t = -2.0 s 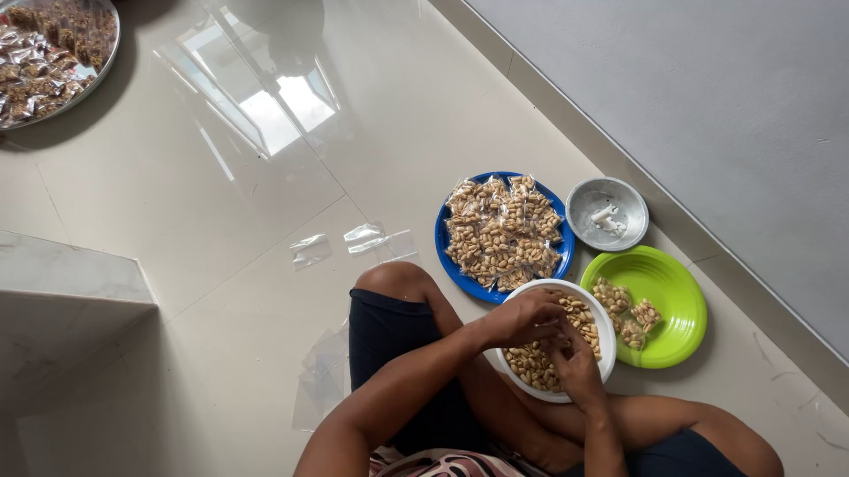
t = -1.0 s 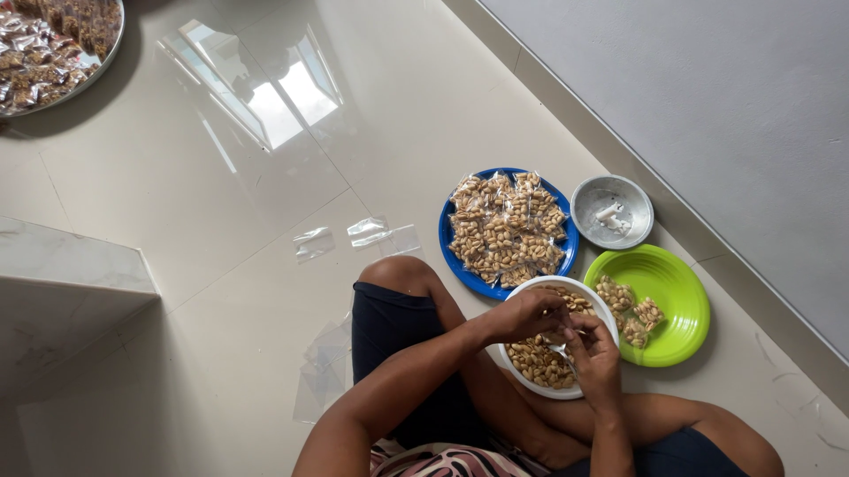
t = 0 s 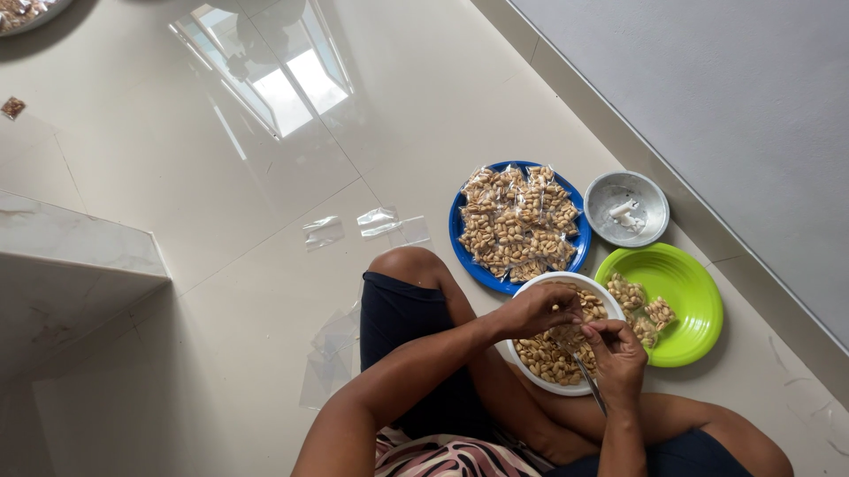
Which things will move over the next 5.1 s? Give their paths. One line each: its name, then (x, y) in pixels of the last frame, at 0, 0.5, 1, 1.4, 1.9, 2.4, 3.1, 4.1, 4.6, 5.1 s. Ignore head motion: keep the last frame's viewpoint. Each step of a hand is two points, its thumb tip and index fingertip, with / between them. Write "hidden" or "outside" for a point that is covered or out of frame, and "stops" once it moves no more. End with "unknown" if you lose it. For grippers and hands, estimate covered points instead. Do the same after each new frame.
small clear plastic peanut bag: (574, 335) (577, 336) (570, 335) (567, 332) (579, 323) (585, 325) (579, 340) (655, 328) (656, 332) (662, 329)
left hand: (581, 321)/(579, 317) (585, 332)/(581, 321) (579, 324)/(582, 321) (581, 329)/(580, 322) (584, 311)/(584, 303) (582, 315)/(581, 308) (586, 333)/(584, 323) (558, 278)/(564, 270) (556, 279)/(559, 269) (543, 271)/(547, 260)
right hand: (586, 329)/(592, 328) (586, 328)/(586, 332) (585, 329)/(586, 328) (567, 333)/(567, 315) (554, 337)/(551, 326) (561, 339)/(564, 319) (579, 330)/(582, 327) (664, 328)/(658, 313) (657, 349)/(656, 327) (666, 350)/(674, 315)

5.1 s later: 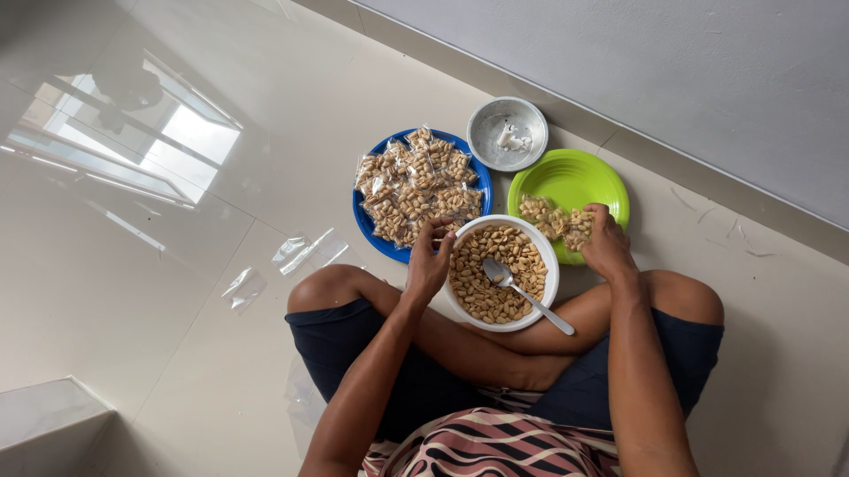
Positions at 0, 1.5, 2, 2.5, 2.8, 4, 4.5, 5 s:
small clear plastic peanut bag: hidden hidden (371, 174) (482, 230) (503, 239) stops
left hand: (451, 231)/(451, 219) (281, 294)/(282, 296) (360, 192)/(347, 182) (473, 227)/(475, 226) (500, 248)/(490, 211) (499, 248)/(488, 240) (494, 239)/(485, 239) (496, 240)/(495, 244)
right hand: (593, 244)/(586, 210) (646, 223)/(656, 199) (638, 224)/(648, 201) (556, 228)/(546, 225) (513, 243)/(518, 249) (518, 246)/(520, 241) (515, 244)/(520, 236) (516, 247)/(525, 244)

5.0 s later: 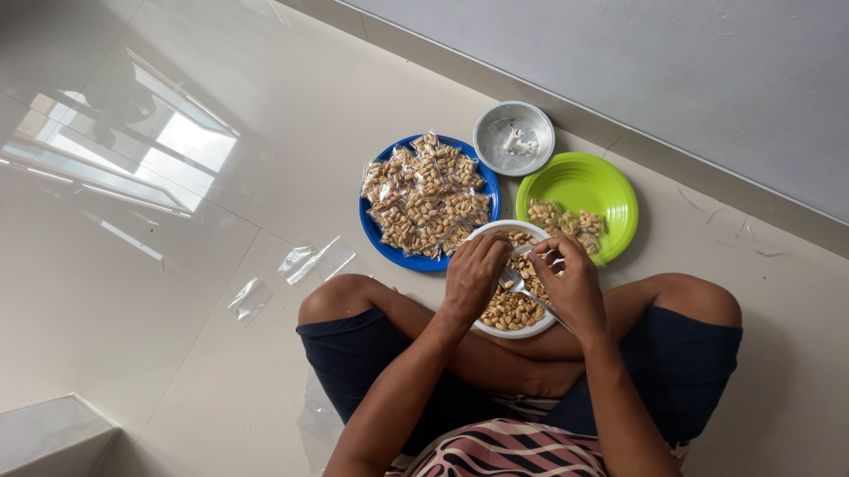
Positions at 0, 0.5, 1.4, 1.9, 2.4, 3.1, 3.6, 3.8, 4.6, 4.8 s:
metal spoon: (535, 298) (535, 298) (535, 298) (535, 298) (535, 298) (535, 298) (538, 296) (547, 275) (547, 267) (551, 267)
small clear plastic peanut bag: (521, 249) (522, 251) (517, 251) (507, 267) (516, 268) (507, 267) (494, 255) (487, 250) stops
left hand: (510, 249)/(509, 252) (509, 249)/(509, 253) (509, 253)/(509, 250) (513, 272)/(518, 259) (523, 272)/(523, 249) (521, 277)/(514, 261) (517, 257)/(507, 247) (514, 251)/(502, 246) (513, 249)/(499, 242) (512, 249)/(497, 240)
right hand: (530, 255)/(538, 252) (529, 255)/(535, 254) (517, 258)/(523, 250) (504, 268)/(505, 265) (514, 262)/(506, 268) (524, 275)/(509, 267) (558, 318)/(564, 304) (569, 280)/(565, 270) (583, 254)/(566, 256) (589, 255)/(574, 256)

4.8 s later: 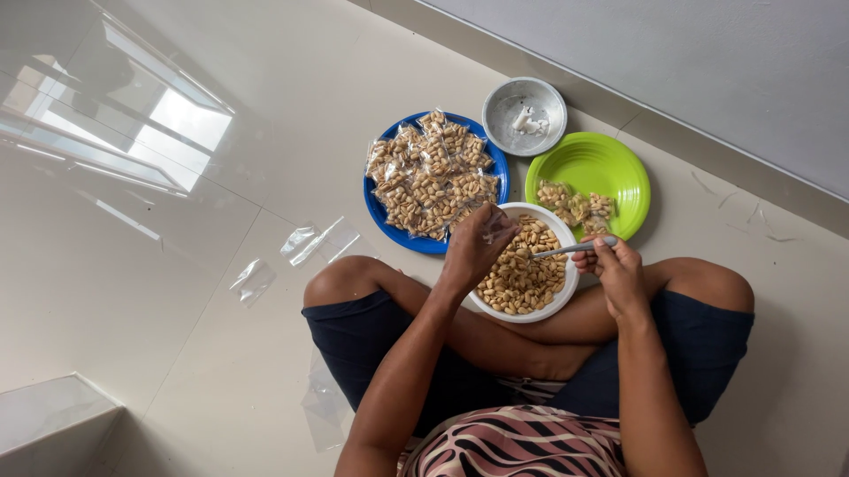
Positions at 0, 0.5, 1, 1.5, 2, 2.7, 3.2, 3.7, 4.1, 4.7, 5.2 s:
metal spoon: (560, 250) (622, 246) (563, 252) (588, 258) (574, 267) (669, 247) (557, 252) (633, 241) (580, 252) (584, 261) (566, 266)
small clear plastic peanut bag: (497, 231) (509, 244) (524, 257) (524, 255) (525, 264) (522, 246) (521, 241) (511, 253) (522, 263) stops
left hand: (523, 231)/(508, 222) (527, 246)/(513, 240) (541, 277)/(527, 248) (537, 271)/(533, 255) (546, 281)/(554, 258) (533, 260)/(538, 234) (518, 229)/(528, 217) (516, 270)/(524, 247) (522, 279)/(533, 256) (521, 275)/(538, 254) (525, 277)/(540, 254)
right hand: (600, 239)/(583, 240) (682, 235)/(664, 236) (598, 247)/(588, 242) (630, 265)/(617, 256) (605, 275)/(595, 265) (764, 262)/(738, 259) (591, 234)/(574, 242) (697, 229)/(674, 229) (616, 252)/(601, 249) (623, 255)/(605, 255) (590, 268)/(574, 266)

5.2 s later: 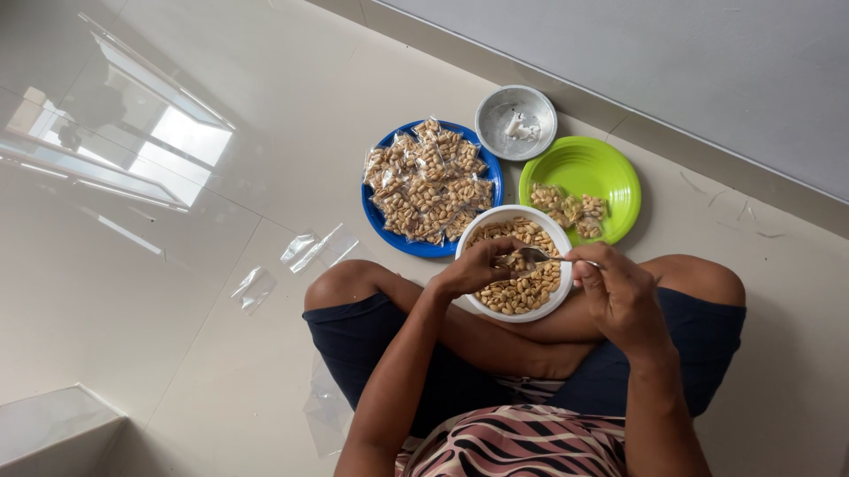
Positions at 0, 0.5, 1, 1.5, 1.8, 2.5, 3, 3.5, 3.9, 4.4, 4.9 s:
metal spoon: (557, 258) (584, 253) (633, 243) (631, 234) (562, 265) hidden hidden hidden (546, 296) stops
small clear plastic peanut bag: (515, 262) (524, 261) (523, 245) (508, 234) (495, 228) (529, 272) (530, 267) (529, 263) stops
left hand: (521, 275)/(535, 252) (537, 256)/(547, 250) (530, 253)/(536, 233) (516, 236)/(520, 216) (490, 213)/(500, 210) (536, 260)/(530, 251) (536, 259)/(530, 254) (529, 246)/(520, 239) (525, 251)/(518, 243) (533, 252)/(526, 246) (534, 246)/(525, 238)
right hand: (581, 261)/(566, 259) (616, 245)/(599, 245) (698, 268)/(682, 253) (703, 242)/(683, 239) (597, 267)/(593, 267) (525, 276)/(529, 259) (513, 270)/(509, 271) (507, 279)/(496, 273) (526, 257)/(521, 239) (532, 253)/(534, 252) (530, 247)/(529, 251)

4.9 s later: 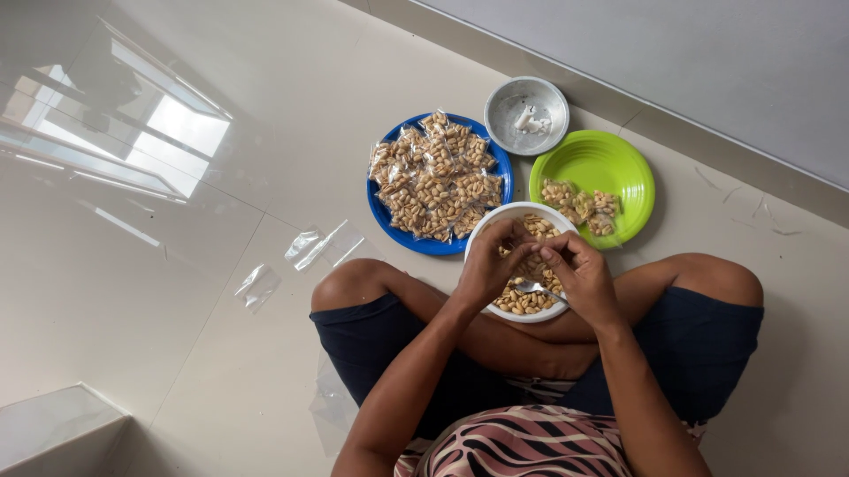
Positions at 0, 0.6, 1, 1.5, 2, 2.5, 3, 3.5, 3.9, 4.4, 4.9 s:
small clear plastic peanut bag: (535, 264) (533, 261) (535, 261) (538, 262) (537, 265) (619, 176) (600, 196) (595, 181) (590, 181) (583, 192) (580, 191)
left hand: (546, 246)/(536, 238) (542, 238)/(533, 233) (544, 244)/(536, 238) (543, 254)/(538, 249) (538, 249)/(535, 245) (510, 211)/(514, 202) (500, 212)/(504, 205) (499, 217)/(502, 211) (393, 215)/(399, 198) (311, 320)/(302, 304) (315, 329)/(293, 326)
right hand: (541, 248)/(541, 251) (540, 245)/(528, 255) (522, 267)/(513, 281) (545, 259)/(545, 254) (543, 253)/(544, 250) (631, 175)/(633, 171) (616, 209)/(609, 203) (605, 197)/(604, 192) (600, 199)/(589, 167) (598, 201)/(578, 181) (600, 199)/(584, 172)

